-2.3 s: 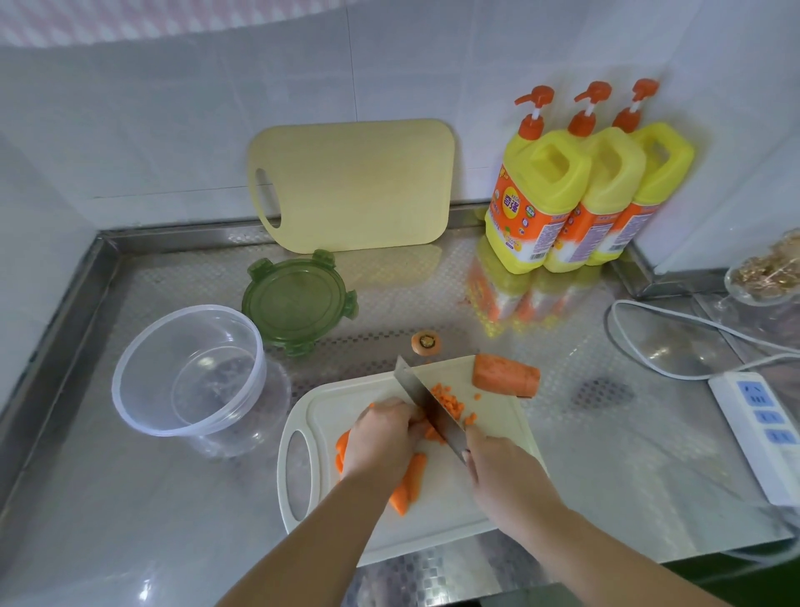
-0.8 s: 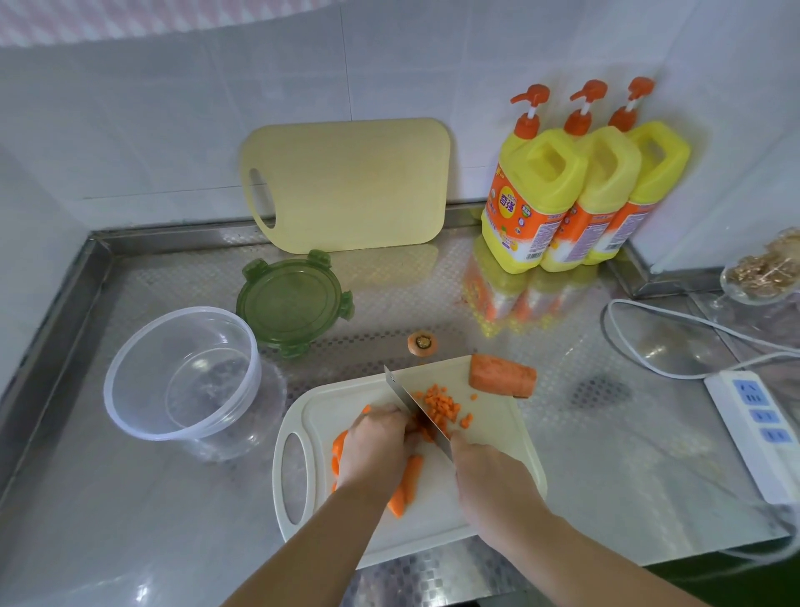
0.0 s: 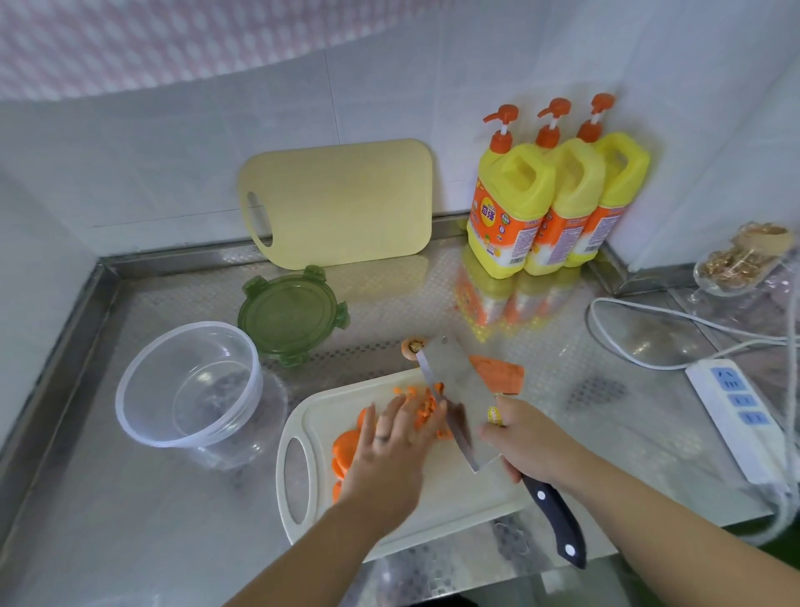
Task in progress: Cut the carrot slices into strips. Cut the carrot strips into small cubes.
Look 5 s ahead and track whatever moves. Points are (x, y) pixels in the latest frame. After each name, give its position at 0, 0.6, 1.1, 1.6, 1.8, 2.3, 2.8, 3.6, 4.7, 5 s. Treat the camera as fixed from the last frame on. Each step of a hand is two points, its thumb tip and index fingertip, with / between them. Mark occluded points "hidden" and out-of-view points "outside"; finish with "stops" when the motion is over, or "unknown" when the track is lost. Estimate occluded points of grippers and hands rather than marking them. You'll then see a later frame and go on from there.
cleaver with black handle: (470, 415) (447, 424) (438, 427) (442, 422) (437, 427) (434, 431) (431, 431) (478, 432) (482, 442) (483, 441)
chopped carrot pieces: (426, 408) (429, 418) (429, 413) (432, 414) (431, 410) (429, 408) (429, 408) (418, 398) (449, 416) (459, 413)
left hand: (407, 475)/(432, 401) (409, 432)/(415, 417) (408, 440)/(420, 422) (402, 480)/(412, 462) (403, 469)/(410, 458) (408, 439)/(417, 423) (400, 484)/(409, 468) (418, 467)/(434, 396) (464, 420)/(468, 414) (459, 396)/(466, 394)
right hand: (481, 425)/(490, 430) (475, 443)/(474, 446) (478, 446)/(464, 441) (477, 438)/(468, 434) (472, 443)/(464, 439) (478, 449)/(462, 437) (483, 467)/(455, 439) (488, 440)/(481, 439) (552, 496)/(515, 467) (558, 498)/(517, 466)

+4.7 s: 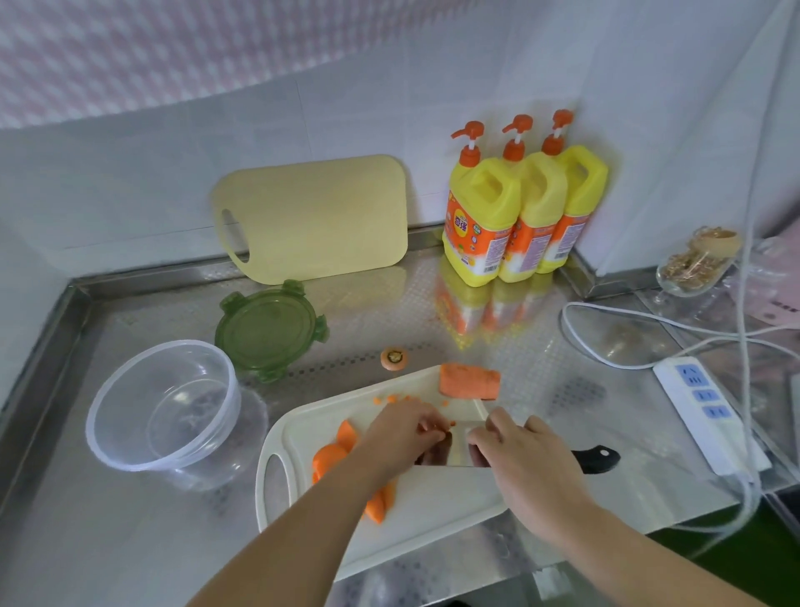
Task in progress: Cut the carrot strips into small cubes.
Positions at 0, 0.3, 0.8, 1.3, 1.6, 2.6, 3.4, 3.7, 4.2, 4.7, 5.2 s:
cleaver with black handle: (460, 448) (461, 448) (459, 441) (462, 440) (468, 439) (417, 442) (432, 415) (439, 413) (416, 417) (408, 419) (397, 422)
chopped carrot pieces: (425, 424) (437, 418) (432, 411) (420, 412) (425, 414) (395, 418) stops
small stack of carrot slices: hidden hidden hidden hidden hidden (351, 433) (398, 453) (408, 448) (350, 440) (356, 445) (343, 453)
half-moon carrot slice: hidden hidden hidden hidden hidden (393, 470) (397, 459) (381, 459) (341, 459) stops
left hand: (442, 427)/(447, 421) (436, 404)/(444, 401) (427, 416)/(431, 413) (403, 410)/(397, 401) (400, 411)/(398, 404) (360, 442)/(344, 419) (399, 437)/(394, 419) (395, 438)/(395, 427) (338, 416)/(338, 412) (342, 443)/(344, 440) (335, 460)/(345, 434)
right hand: (529, 498)/(492, 471) (535, 500)/(494, 470) (538, 496)/(495, 465) (545, 485)/(505, 459) (554, 496)/(514, 462) (451, 456)/(440, 448) (468, 437)/(457, 434) (478, 438)/(466, 435) (451, 434)/(439, 433) (442, 436)/(431, 430) (432, 440)/(426, 442)

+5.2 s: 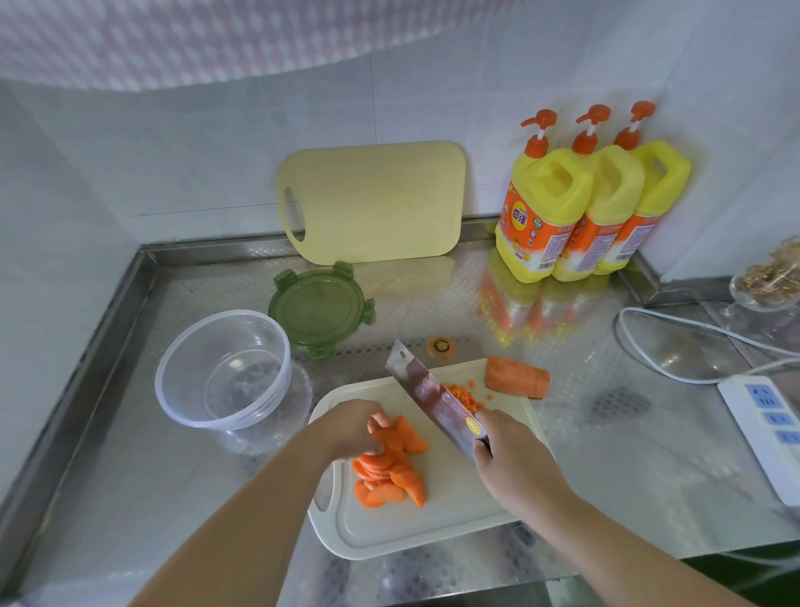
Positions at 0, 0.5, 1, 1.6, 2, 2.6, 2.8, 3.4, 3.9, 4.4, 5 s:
cleaver with black handle: (446, 409) (448, 411) (448, 406) (444, 407) (440, 424) (441, 426) (439, 425) (446, 432) (446, 432) (447, 430) (440, 431)
small stack of carrot slices: (386, 434) (386, 432) (383, 439) (361, 419) (404, 431) (409, 432) (403, 434) (414, 434) (414, 435) (415, 437) (415, 424)
half-moon carrot slice: (410, 436) (410, 436) (410, 436) (410, 436) (410, 436) (410, 436) (410, 436) (410, 436) (410, 436) (427, 450) hidden
left hand: (379, 441)/(388, 416) (388, 436)/(383, 425) (378, 445)/(378, 427) (362, 421)/(360, 409) (399, 423)/(392, 417) (406, 440)/(395, 415) (382, 438)/(378, 426) (395, 435)/(409, 414) (399, 435)/(399, 425) (414, 432)/(400, 430) (420, 432)/(405, 408)
right hand: (481, 432)/(475, 432) (484, 432)/(472, 427) (481, 426)/(474, 427) (477, 429)/(476, 436) (471, 444)/(470, 452) (466, 442)/(464, 445) (464, 440)/(465, 444) (472, 450)/(472, 457) (475, 449)/(478, 460) (474, 447)/(472, 452) (459, 455)/(451, 446)

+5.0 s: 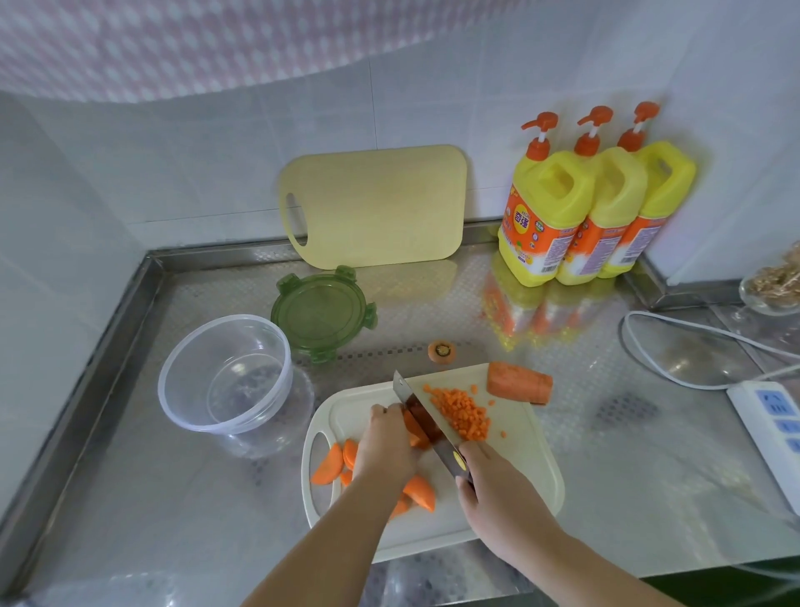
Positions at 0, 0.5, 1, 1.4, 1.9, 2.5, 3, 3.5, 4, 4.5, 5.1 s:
cleaver with black handle: (439, 437) (438, 426) (433, 426) (440, 428) (436, 430) (437, 426) (424, 424) (422, 422) (421, 412) (425, 416) (422, 422)
left hand: (420, 437)/(406, 412) (404, 421)/(398, 398) (407, 423)/(404, 423) (426, 431)/(406, 407) (408, 422)/(404, 425) (403, 421)/(404, 423) (403, 419)/(398, 415) (406, 425)/(405, 430) (406, 427)/(402, 425) (403, 431)/(406, 432) (400, 431)/(414, 438)
right hand: (458, 461)/(451, 452) (457, 443)/(449, 431) (455, 455)/(446, 441) (456, 447)/(452, 443) (455, 453)/(448, 439) (461, 446)/(446, 424) (456, 455)/(438, 418) (460, 463)/(440, 420) (454, 447)/(437, 412) (445, 445)/(443, 422) (456, 444)/(437, 411)

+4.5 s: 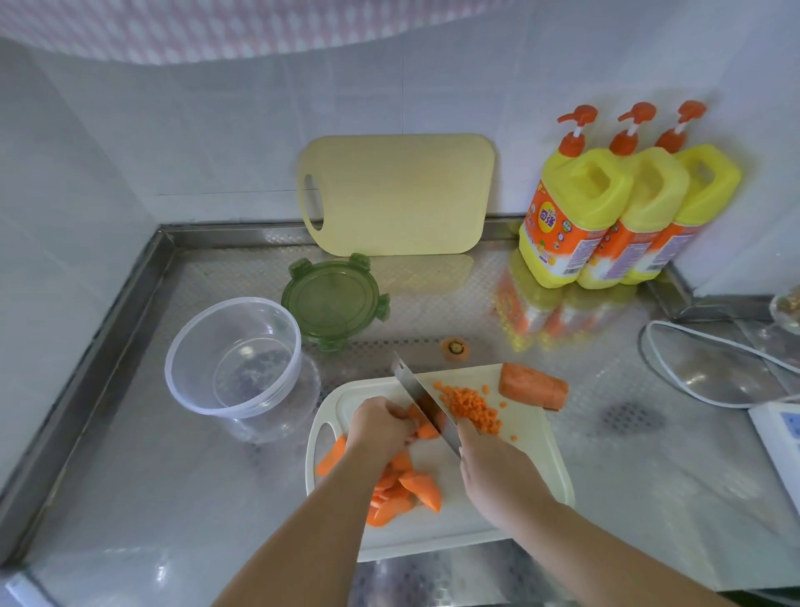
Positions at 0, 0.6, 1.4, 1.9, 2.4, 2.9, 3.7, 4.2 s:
right hand: (456, 446)/(454, 422) (469, 446)/(450, 410) (457, 455)/(444, 412) (458, 432)/(454, 421) (462, 452)/(447, 411) (455, 450)/(446, 408) (459, 441)/(447, 412) (435, 457)/(436, 412)

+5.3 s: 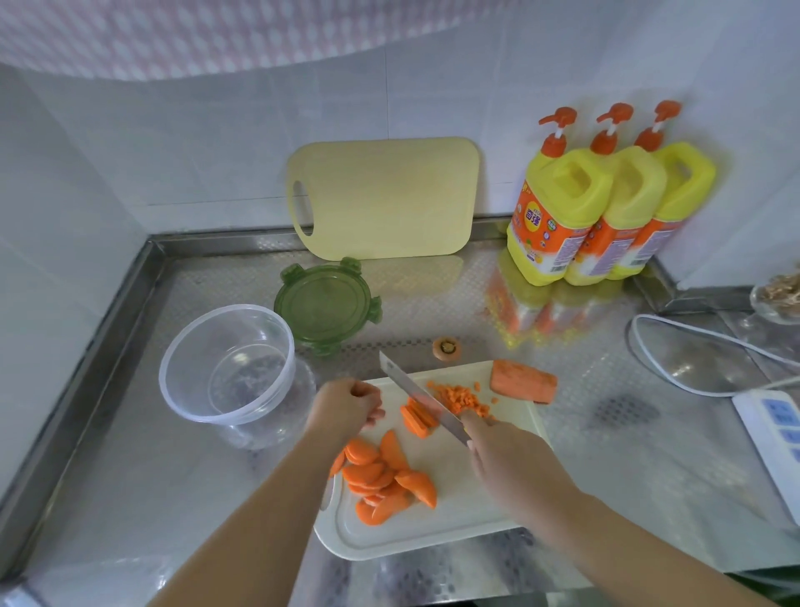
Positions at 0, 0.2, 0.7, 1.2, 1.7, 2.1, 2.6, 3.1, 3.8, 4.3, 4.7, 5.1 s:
cleaver with black handle: (440, 412) (436, 426) (460, 431) (499, 384) (489, 385) (456, 405) (439, 419) (444, 415) stops
left hand: (373, 396)/(380, 398) (351, 330)/(359, 326) (398, 353)/(415, 359) (404, 425)/(435, 384) (412, 425)/(425, 390) (413, 429)/(397, 402) (412, 428)/(397, 397) (419, 417)/(403, 407) (415, 406)/(402, 389) (417, 419)/(410, 397) (417, 423)/(405, 393) (418, 420)/(406, 403)
right hand: (466, 429)/(455, 411) (516, 510)/(481, 464) (537, 484)/(505, 453) (553, 433)/(536, 412) (537, 434)/(515, 410) (483, 422)/(465, 406) (462, 437)/(451, 426) (466, 435)/(456, 420) (464, 433)/(453, 416) (471, 439)/(457, 425) (470, 441)/(455, 427) (472, 442)/(459, 432)

